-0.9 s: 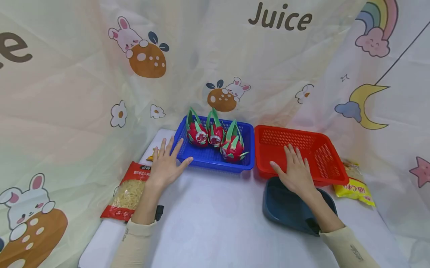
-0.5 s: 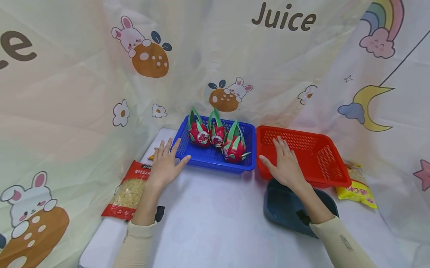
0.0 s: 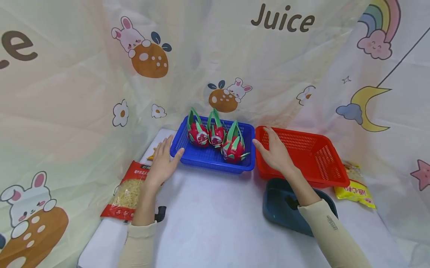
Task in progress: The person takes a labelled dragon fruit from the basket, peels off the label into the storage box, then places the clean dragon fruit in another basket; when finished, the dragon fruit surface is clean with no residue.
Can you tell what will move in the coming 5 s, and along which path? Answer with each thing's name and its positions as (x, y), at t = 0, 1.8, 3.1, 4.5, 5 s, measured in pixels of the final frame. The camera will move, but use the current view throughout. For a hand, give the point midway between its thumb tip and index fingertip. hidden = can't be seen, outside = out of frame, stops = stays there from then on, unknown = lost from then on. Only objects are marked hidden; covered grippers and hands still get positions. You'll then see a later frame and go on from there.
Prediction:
pink dragon fruit with green leaves: (233, 149) (233, 148) (230, 143) (240, 181) (236, 194)
round red and white label: (231, 157) (230, 157) (224, 151) (235, 190) (232, 204)
left hand: (178, 143) (169, 148) stops
right hand: (261, 134) (236, 127) (241, 125) (252, 156) (246, 170)

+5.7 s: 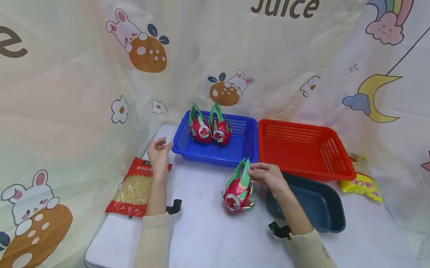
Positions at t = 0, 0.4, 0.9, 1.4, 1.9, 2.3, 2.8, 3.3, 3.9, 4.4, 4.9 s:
round red and white label: (231, 203) (227, 199) (226, 199) (236, 203) (243, 201) (243, 203) (244, 201) (244, 201) (245, 202) (244, 203) (243, 205)
left hand: (171, 141) (213, 160) (229, 178) (234, 182) stops
right hand: (251, 170) (250, 170) (251, 170) (258, 179) (255, 194) (255, 197) (251, 201) (252, 200) (253, 199) (252, 198) (249, 200)

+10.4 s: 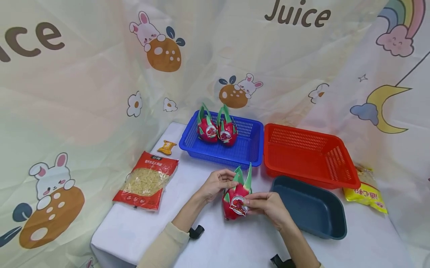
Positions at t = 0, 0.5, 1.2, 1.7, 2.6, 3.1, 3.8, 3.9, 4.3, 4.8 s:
round red and white label: (239, 205) (240, 204) (241, 202) (246, 200) (277, 187) (292, 184) (284, 192) stops
right hand: (247, 202) (246, 199) (248, 199) (254, 195) (288, 184) (301, 180) (294, 188) stops

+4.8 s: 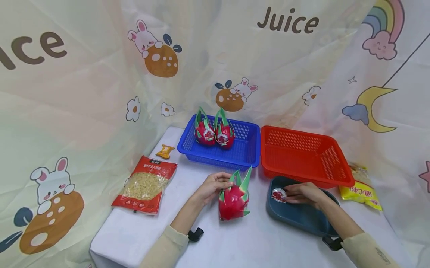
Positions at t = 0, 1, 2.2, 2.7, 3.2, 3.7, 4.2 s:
pink dragon fruit with green leaves: (234, 200) (233, 201) (232, 200) (235, 200) (246, 199) (270, 170) (279, 148)
left hand: (234, 182) (234, 182) (233, 181) (235, 179) (238, 176) (254, 172) (261, 165)
right hand: (290, 189) (284, 183) (247, 182) (249, 184) (260, 181) (288, 152) (298, 131)

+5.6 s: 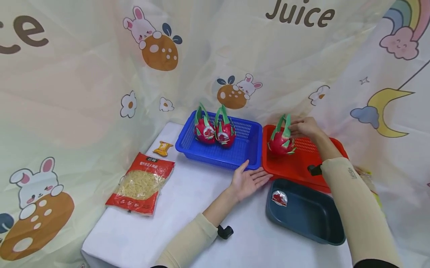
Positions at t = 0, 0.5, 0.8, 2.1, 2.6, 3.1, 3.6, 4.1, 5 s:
pink dragon fruit with green leaves: (225, 132) (225, 132) (225, 132) (225, 132) (225, 132) (224, 134) (228, 135) (233, 132) (243, 174)
left hand: (259, 165) (260, 166) (261, 167) (217, 165) (211, 162) stops
right hand: (291, 125) (287, 127) (288, 129) (246, 120) (234, 117) (227, 116) (231, 118) (244, 110) (262, 150)

